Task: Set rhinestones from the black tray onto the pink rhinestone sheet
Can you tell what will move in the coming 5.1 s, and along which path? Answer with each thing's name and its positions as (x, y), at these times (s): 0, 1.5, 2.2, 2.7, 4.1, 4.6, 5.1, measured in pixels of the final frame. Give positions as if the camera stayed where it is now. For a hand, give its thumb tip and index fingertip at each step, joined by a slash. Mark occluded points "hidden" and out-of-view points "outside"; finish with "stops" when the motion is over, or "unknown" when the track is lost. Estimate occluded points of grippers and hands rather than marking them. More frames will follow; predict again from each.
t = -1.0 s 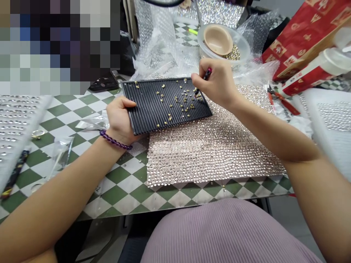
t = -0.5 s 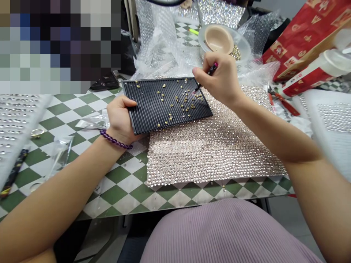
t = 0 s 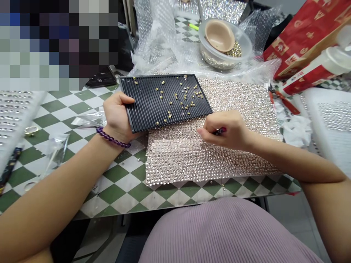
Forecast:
dark rhinestone picker pen with pink end: (215, 134) (196, 71) (217, 136) (217, 137) (216, 135) (218, 138) (215, 74)
right hand: (200, 131)/(218, 139) (187, 65)/(201, 70) (204, 132)/(221, 141) (204, 133)/(220, 143) (202, 131)/(217, 140) (203, 137)/(219, 146) (203, 66)/(218, 75)

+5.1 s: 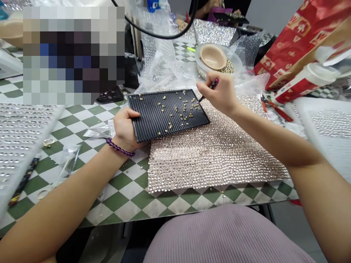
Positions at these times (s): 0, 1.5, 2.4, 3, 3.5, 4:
dark rhinestone picker pen with pink end: (208, 90) (212, 140) (192, 85) (200, 86) (192, 89) (216, 129)
left hand: (141, 113)/(145, 103) (141, 114)/(148, 103) (141, 114)/(151, 106) (142, 113)/(148, 104) (141, 113)/(149, 102) (142, 113)/(145, 103)
right hand: (198, 84)/(211, 91) (199, 136)/(217, 144) (186, 84)/(194, 86) (190, 81)/(203, 88) (182, 86)/(193, 89) (201, 123)/(217, 131)

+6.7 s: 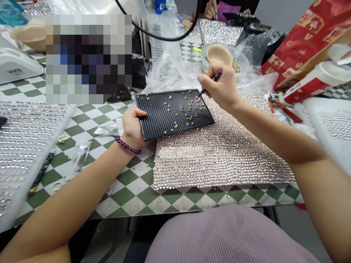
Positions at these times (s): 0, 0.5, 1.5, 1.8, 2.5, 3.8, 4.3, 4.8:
dark rhinestone picker pen with pink end: (210, 85) (218, 141) (201, 78) (196, 77) (194, 78) (196, 78) (224, 115) (223, 143)
right hand: (198, 78)/(212, 85) (207, 137)/(224, 146) (194, 73)/(204, 77) (192, 73)/(199, 76) (190, 75)/(197, 77) (192, 76)/(198, 77) (209, 108)/(225, 117) (212, 139)/(227, 148)

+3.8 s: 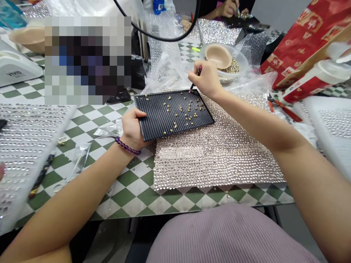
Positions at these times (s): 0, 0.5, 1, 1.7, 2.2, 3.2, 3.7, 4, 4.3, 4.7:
dark rhinestone picker pen with pink end: (196, 78) (224, 115) (223, 143) (225, 123) (193, 108) (225, 112) (229, 143) (233, 142) (230, 140) (198, 94)
right hand: (192, 76)/(197, 77) (209, 108)/(225, 117) (212, 138)/(226, 148) (208, 116)/(227, 126) (182, 105)/(196, 110) (205, 106)/(224, 115) (217, 139)/(230, 148) (218, 137)/(232, 148) (217, 135)/(230, 145) (186, 89)/(198, 94)

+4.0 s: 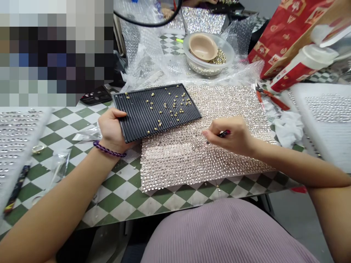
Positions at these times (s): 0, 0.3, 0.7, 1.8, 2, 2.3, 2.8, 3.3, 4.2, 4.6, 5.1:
dark rhinestone picker pen with pink end: (219, 136) (216, 135) (180, 88) (220, 133) (217, 134) (218, 134) (213, 105) (171, 91) (159, 95) (155, 87) (199, 107)
left hand: (128, 112)/(132, 100) (129, 113)/(134, 100) (128, 111)/(131, 101) (128, 112)/(129, 102) (128, 112)/(131, 101) (129, 113)/(130, 100) (128, 112)/(133, 101) (129, 112)/(133, 102) (129, 111)/(137, 101) (128, 112)/(139, 103) (127, 113)/(135, 102)
right hand: (204, 132)/(218, 142) (202, 130)/(217, 139) (167, 83)/(180, 88) (205, 133)/(221, 138) (203, 135)/(218, 140) (203, 134)/(219, 140) (192, 102)/(213, 109) (162, 89)/(172, 90) (148, 92)/(159, 93) (135, 81)/(159, 86) (187, 113)/(189, 107)

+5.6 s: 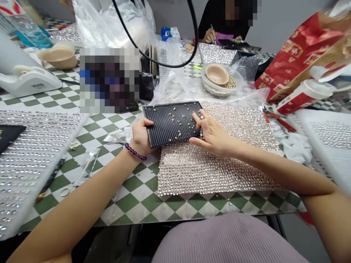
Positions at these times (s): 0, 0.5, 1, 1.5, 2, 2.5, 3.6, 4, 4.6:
dark rhinestone picker pen with pink end: (201, 126) (194, 129) (209, 126) (197, 127) (193, 126) (192, 127) (190, 123) (193, 120) (203, 133)
right hand: (188, 141)/(190, 123) (181, 144)/(182, 128) (197, 138)/(200, 127) (185, 144)/(186, 126) (181, 145)/(181, 122) (179, 145)/(182, 130) (177, 139)/(181, 124) (181, 135)/(183, 123) (192, 151)/(192, 135)

